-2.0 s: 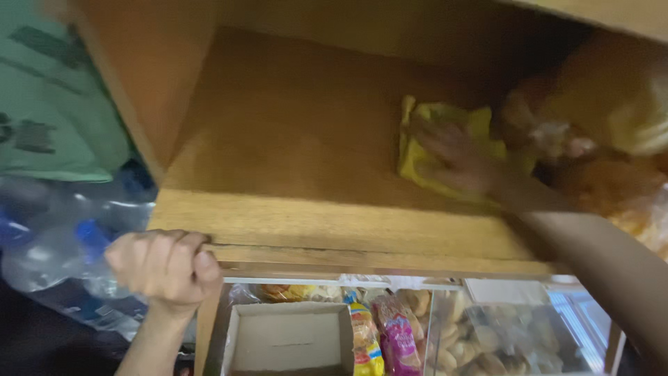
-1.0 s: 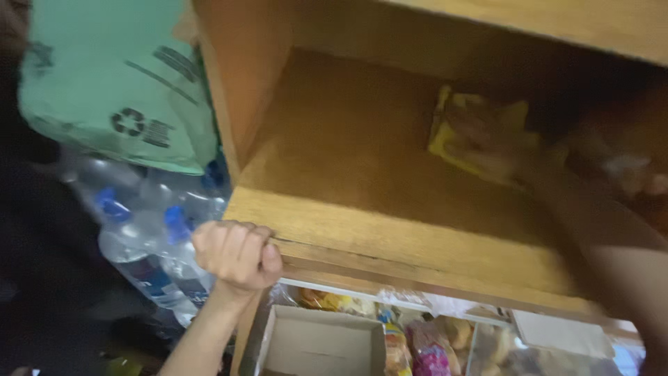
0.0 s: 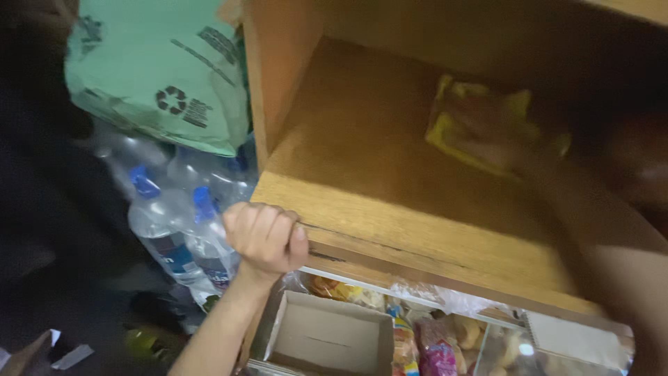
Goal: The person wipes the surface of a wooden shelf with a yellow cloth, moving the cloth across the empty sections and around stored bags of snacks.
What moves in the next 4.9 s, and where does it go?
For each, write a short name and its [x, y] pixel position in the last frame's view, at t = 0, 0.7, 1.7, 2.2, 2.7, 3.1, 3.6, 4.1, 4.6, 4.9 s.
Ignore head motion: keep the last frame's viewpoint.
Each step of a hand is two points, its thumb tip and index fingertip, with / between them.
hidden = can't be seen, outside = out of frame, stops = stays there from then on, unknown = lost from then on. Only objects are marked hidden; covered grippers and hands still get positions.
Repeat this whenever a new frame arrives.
yellow cloth: [488, 127] [374, 182] [343, 162] [371, 74] [346, 177] [370, 78] [376, 166] [357, 105] [462, 136] [432, 98]
left hand: [301, 231]/[294, 227] [295, 230]/[289, 224] [295, 237]/[286, 187] [294, 235]/[237, 209] [289, 237]/[262, 190] [293, 235]/[296, 182] [288, 231]/[294, 188] [298, 232]/[298, 211] [300, 235]/[294, 223] [292, 231]/[293, 221]
right hand: [453, 136]/[436, 108] [337, 225]/[314, 179] [293, 184]/[294, 141] [325, 73]/[332, 54] [301, 214]/[282, 168] [324, 85]/[323, 51] [339, 200]/[316, 161] [319, 121]/[315, 94] [417, 144]/[403, 127] [387, 105]/[388, 93]

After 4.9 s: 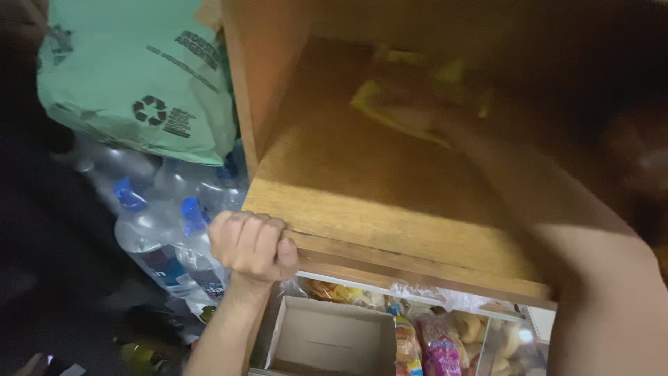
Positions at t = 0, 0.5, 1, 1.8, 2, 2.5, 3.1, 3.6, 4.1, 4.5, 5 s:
yellow cloth: [420, 96] [466, 178] [413, 116] [482, 106] [395, 143] [532, 139] [447, 203] [466, 105] [502, 163] [421, 97] [464, 157]
right hand: [374, 105]/[375, 93] [446, 206]/[426, 170] [379, 118]/[371, 101] [433, 94]/[437, 83] [360, 161]/[370, 122] [498, 99]/[510, 119] [412, 245]/[384, 192] [432, 100]/[431, 91] [428, 183]/[412, 148] [383, 112]/[381, 91] [422, 188]/[398, 150]

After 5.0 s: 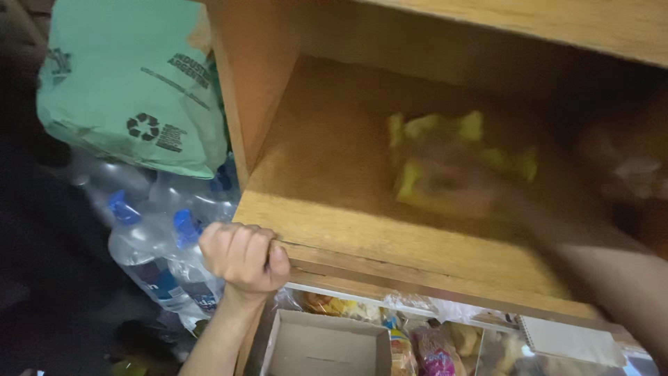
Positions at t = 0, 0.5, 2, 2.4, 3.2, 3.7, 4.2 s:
yellow cloth: [457, 165] [358, 141] [426, 124] [342, 90] [344, 85] [330, 155] [353, 164]
right hand: [418, 195]/[395, 159] [326, 164]/[313, 133] [380, 139]/[374, 106] [305, 104]/[292, 64] [298, 90]/[297, 68] [311, 165]/[277, 147] [314, 176]/[312, 144]

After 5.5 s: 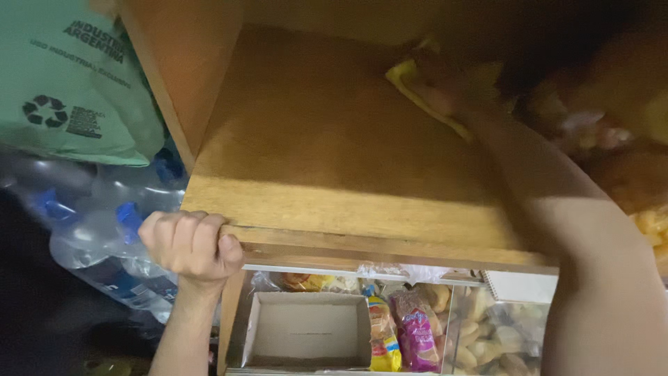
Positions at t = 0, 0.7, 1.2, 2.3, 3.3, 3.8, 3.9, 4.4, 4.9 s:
yellow cloth: [444, 92] [446, 116] [323, 126] [435, 182] [274, 129] [426, 98] [451, 130] [268, 82] [465, 105]
left hand: [224, 240]/[224, 223] [223, 238]/[222, 224] [230, 236]/[226, 228] [406, 181]/[421, 159] [317, 146]/[303, 121] [435, 105]/[435, 102] [477, 142]/[458, 119] [311, 83]/[284, 54] [489, 118]/[488, 88]
right hand: [405, 83]/[407, 58] [406, 135]/[397, 91] [284, 151]/[278, 108] [609, 243]/[573, 259] [589, 254]/[573, 267] [606, 253]/[582, 263] [610, 256]/[584, 264] [608, 247]/[586, 269] [614, 256]/[586, 267]

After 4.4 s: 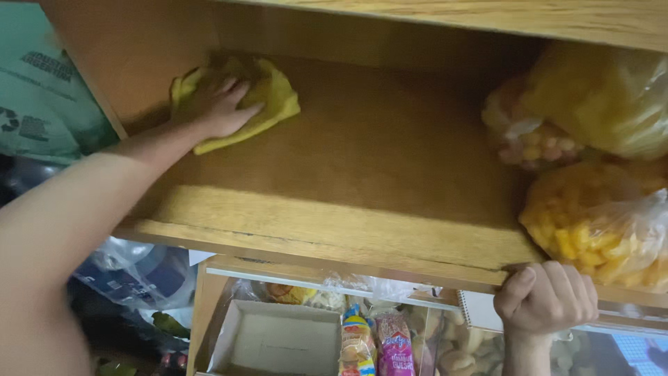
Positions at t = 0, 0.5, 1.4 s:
yellow cloth: [234, 102] [426, 123] [262, 81]
left hand: [268, 102]/[253, 78] [449, 135]/[450, 106] [300, 82]/[285, 64]

